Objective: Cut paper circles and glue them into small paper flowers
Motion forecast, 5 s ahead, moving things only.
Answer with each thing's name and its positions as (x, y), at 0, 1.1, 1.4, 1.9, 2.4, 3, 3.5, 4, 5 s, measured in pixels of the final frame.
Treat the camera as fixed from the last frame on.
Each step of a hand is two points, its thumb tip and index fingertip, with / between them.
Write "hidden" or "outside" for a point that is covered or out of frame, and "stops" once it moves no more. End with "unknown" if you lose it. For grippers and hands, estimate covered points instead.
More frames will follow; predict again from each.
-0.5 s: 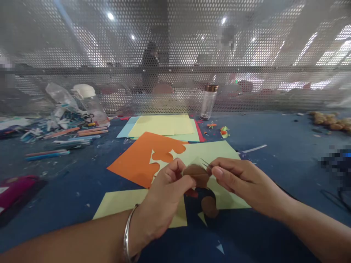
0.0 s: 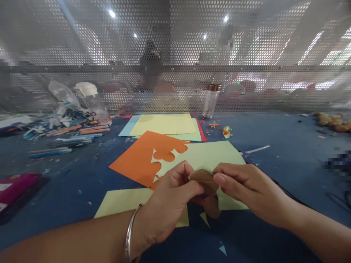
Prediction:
large brown cardboard circle: (203, 182) (201, 178) (200, 178) (200, 177) (199, 178) (200, 183) (201, 184) (200, 185) (196, 212)
small metal snips: (213, 175) (213, 172) (214, 170) (214, 170) (214, 170) (212, 175) (212, 176) (211, 176) (221, 156)
left hand: (209, 188)/(193, 183) (205, 182)/(199, 182) (203, 181)/(204, 182) (203, 179)/(206, 180) (204, 182)/(204, 182) (205, 191)/(209, 188) (204, 194)/(212, 190) (201, 194)/(205, 194) (193, 185)/(189, 172)
right hand: (211, 177)/(223, 196) (214, 175)/(223, 193) (214, 175)/(222, 192) (214, 174)/(222, 193) (214, 172)/(222, 192) (211, 182)/(225, 196) (212, 183)/(228, 197) (212, 183)/(227, 199) (218, 161)/(227, 174)

